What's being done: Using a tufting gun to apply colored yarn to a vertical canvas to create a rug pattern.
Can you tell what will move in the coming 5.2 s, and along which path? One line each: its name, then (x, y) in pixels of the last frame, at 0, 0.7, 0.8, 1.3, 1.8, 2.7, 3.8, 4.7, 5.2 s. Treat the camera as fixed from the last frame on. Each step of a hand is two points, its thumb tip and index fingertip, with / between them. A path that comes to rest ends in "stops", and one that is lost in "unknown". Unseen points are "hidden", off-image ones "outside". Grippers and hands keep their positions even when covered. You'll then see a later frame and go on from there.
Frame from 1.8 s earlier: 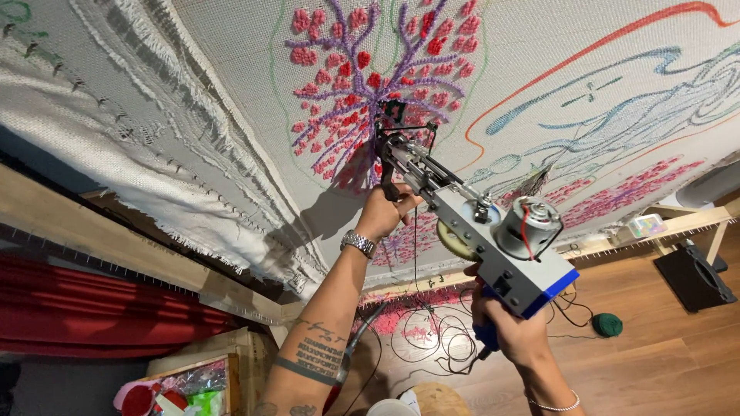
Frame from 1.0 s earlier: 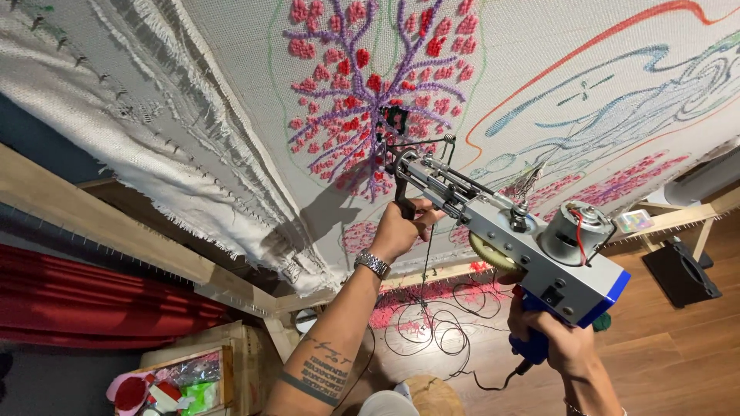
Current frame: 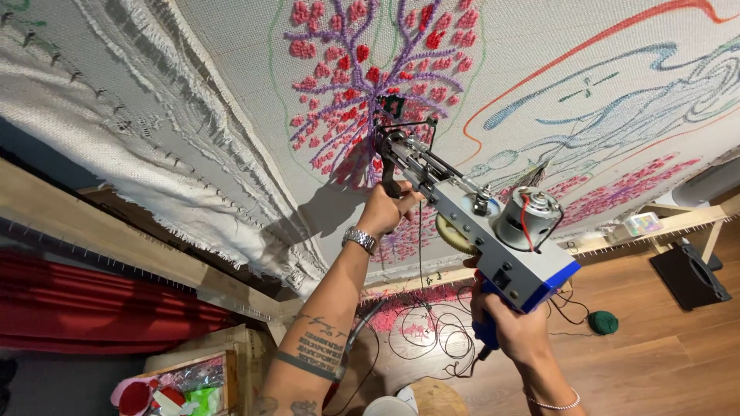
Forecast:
silver and blue tufting gun: (486, 222) (486, 219) (487, 218) (485, 224) (493, 231) (509, 234) (532, 255) (494, 233) (474, 225)
left hand: (422, 195)/(414, 192) (417, 191)/(408, 185) (418, 191)/(408, 184) (414, 192)/(409, 186) (419, 199)/(411, 195) (429, 200)/(428, 188) (450, 226)/(442, 232) (430, 204)/(417, 209) (414, 194)/(403, 189)
right hand: (485, 297)/(480, 277) (488, 292)/(479, 268) (488, 295)/(477, 268) (487, 296)/(479, 275) (499, 308)/(492, 283) (516, 311)/(509, 288) (538, 337)/(518, 303) (495, 309)/(486, 283) (474, 302)/(469, 282)

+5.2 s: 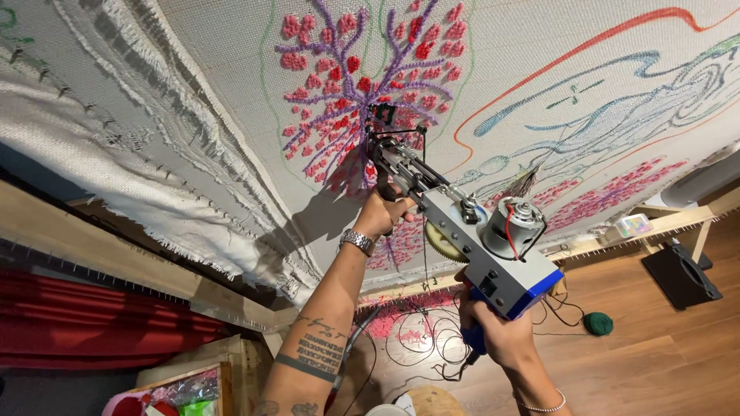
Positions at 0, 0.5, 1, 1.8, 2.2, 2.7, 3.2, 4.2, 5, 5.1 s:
silver and blue tufting gun: (472, 226) (475, 228) (484, 233) (479, 232) (501, 238) (538, 253) (529, 245) (509, 239) (527, 254) (527, 254)
left hand: (412, 197)/(401, 192) (416, 195)/(398, 192) (418, 199)/(407, 195) (412, 195)/(407, 182) (426, 204)/(414, 197) (448, 213)/(442, 217) (446, 216)/(441, 221) (438, 206)/(427, 212) (446, 226)/(437, 220) (448, 228)/(441, 226)
right hand: (472, 303)/(468, 283) (474, 305)/(468, 285) (484, 311)/(478, 287) (479, 309)/(473, 288) (500, 319)/(493, 289) (547, 340)/(535, 308) (539, 333)/(525, 302) (514, 315)/(508, 291) (538, 335)/(520, 303) (538, 334)/(524, 306)

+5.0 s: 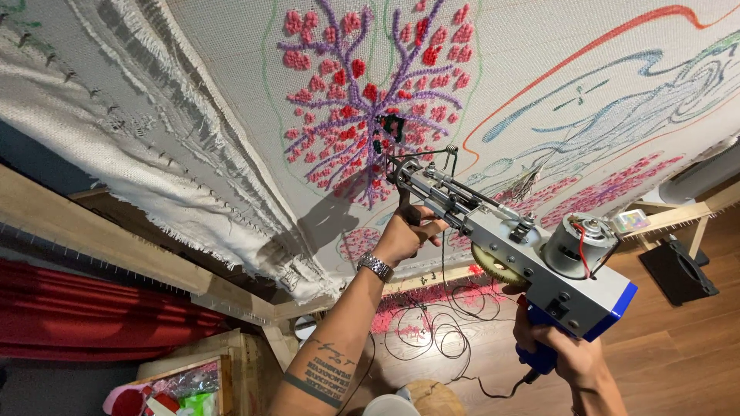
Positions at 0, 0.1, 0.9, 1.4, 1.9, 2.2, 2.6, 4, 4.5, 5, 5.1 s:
silver and blue tufting gun: (526, 252) (526, 253) (499, 242) (453, 230) (477, 236) (480, 237) (484, 238) (493, 232) (512, 240) (552, 260) (561, 262)
left hand: (444, 224)/(436, 218) (446, 226)/(439, 224) (425, 212)/(414, 205) (403, 199)/(390, 189) (410, 203)/(403, 195) (414, 201)/(403, 194) (412, 202)/(404, 190) (413, 198)/(406, 186) (430, 211)/(418, 193) (459, 221)/(445, 220) (463, 221)/(447, 212)
right hand: (537, 333)/(519, 301) (537, 333)/(523, 304) (503, 325)/(496, 306) (455, 300)/(462, 281) (473, 303)/(468, 289) (477, 304)/(474, 291) (477, 307)/(468, 286) (489, 306)/(482, 285) (516, 318)/(509, 299) (559, 344)/(548, 322) (568, 347)/(555, 326)

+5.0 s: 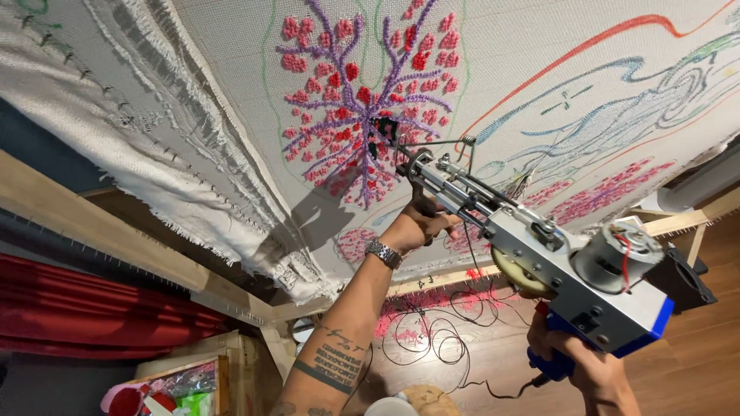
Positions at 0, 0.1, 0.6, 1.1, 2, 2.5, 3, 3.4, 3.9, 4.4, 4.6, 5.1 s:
silver and blue tufting gun: (547, 257) (556, 259) (584, 266) (602, 273) (597, 283) (615, 294) (593, 237) (357, 184) (397, 225) (368, 247) (379, 247) (468, 235)
dark green yarn strand: (472, 257) (472, 257) (472, 257) (472, 257) (472, 257) (472, 257) (488, 312) (647, 403) (643, 315) (638, 189) (562, 262) (416, 274)
left hand: (457, 219)/(443, 218) (460, 219)/(445, 211) (399, 197)/(360, 152) (402, 186)/(378, 145) (512, 269)/(503, 251) (506, 273)/(504, 281) (480, 242)/(490, 247) (302, 215)/(301, 206) (357, 231)/(346, 243) (333, 244)/(330, 253) (340, 248)/(335, 255) (387, 229)/(383, 240)
right hand: (553, 338)/(542, 317) (562, 341)/(549, 322) (588, 351)/(572, 325) (606, 362)/(592, 333) (622, 380)/(606, 344) (667, 388)/(635, 349) (496, 338)/(487, 323) (659, 413)/outside unknown

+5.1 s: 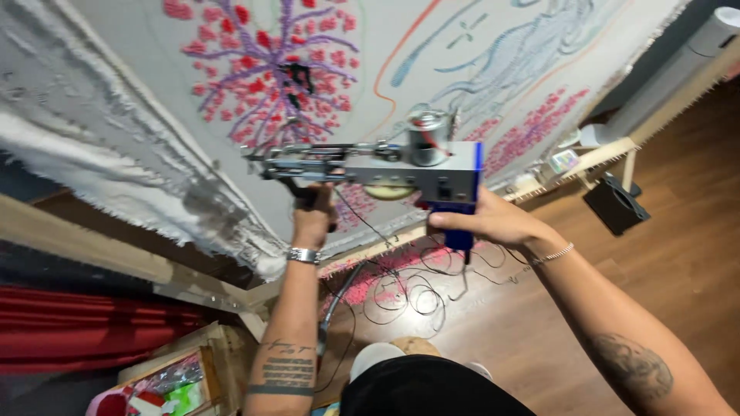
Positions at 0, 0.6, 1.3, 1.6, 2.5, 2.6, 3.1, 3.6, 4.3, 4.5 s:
silver and blue tufting gun: (393, 171) (441, 174) (448, 181) (440, 182) (439, 182) (435, 181) (386, 181) (402, 184) stops
left hand: (329, 184)/(327, 195) (360, 175)/(364, 177) (373, 171)/(373, 166) (369, 168)/(369, 166) (370, 167)/(369, 165) (369, 165)/(367, 163) (347, 162)/(343, 162) (329, 163)/(311, 184) (325, 154)/(320, 175) (327, 154)/(320, 174)
right hand: (434, 220)/(421, 193) (454, 219)/(447, 210) (451, 230)/(452, 222) (441, 228)/(439, 220) (440, 228)/(440, 219) (439, 226)/(439, 220) (385, 227)/(391, 206) (394, 237)/(391, 225) (393, 238)/(389, 223) (396, 240)/(392, 230)

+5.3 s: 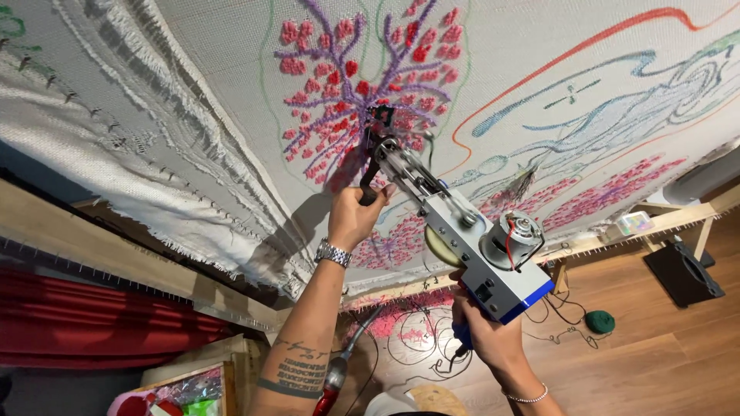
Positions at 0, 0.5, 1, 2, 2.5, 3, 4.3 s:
silver and blue tufting gun: (467, 236) (471, 236) (473, 236) (537, 261) (527, 253) (516, 252) (470, 233)
left hand: (389, 191)/(382, 202) (389, 188)/(378, 202) (392, 188)/(378, 204) (446, 217)/(453, 222) (448, 223)/(448, 232) (442, 229)/(441, 236) (411, 201)/(401, 192)
right hand: (460, 297)/(457, 284) (462, 297)/(459, 288) (463, 299)/(459, 287) (531, 330)/(531, 321) (522, 324)/(522, 314) (516, 320)/(514, 312) (462, 297)/(461, 282)

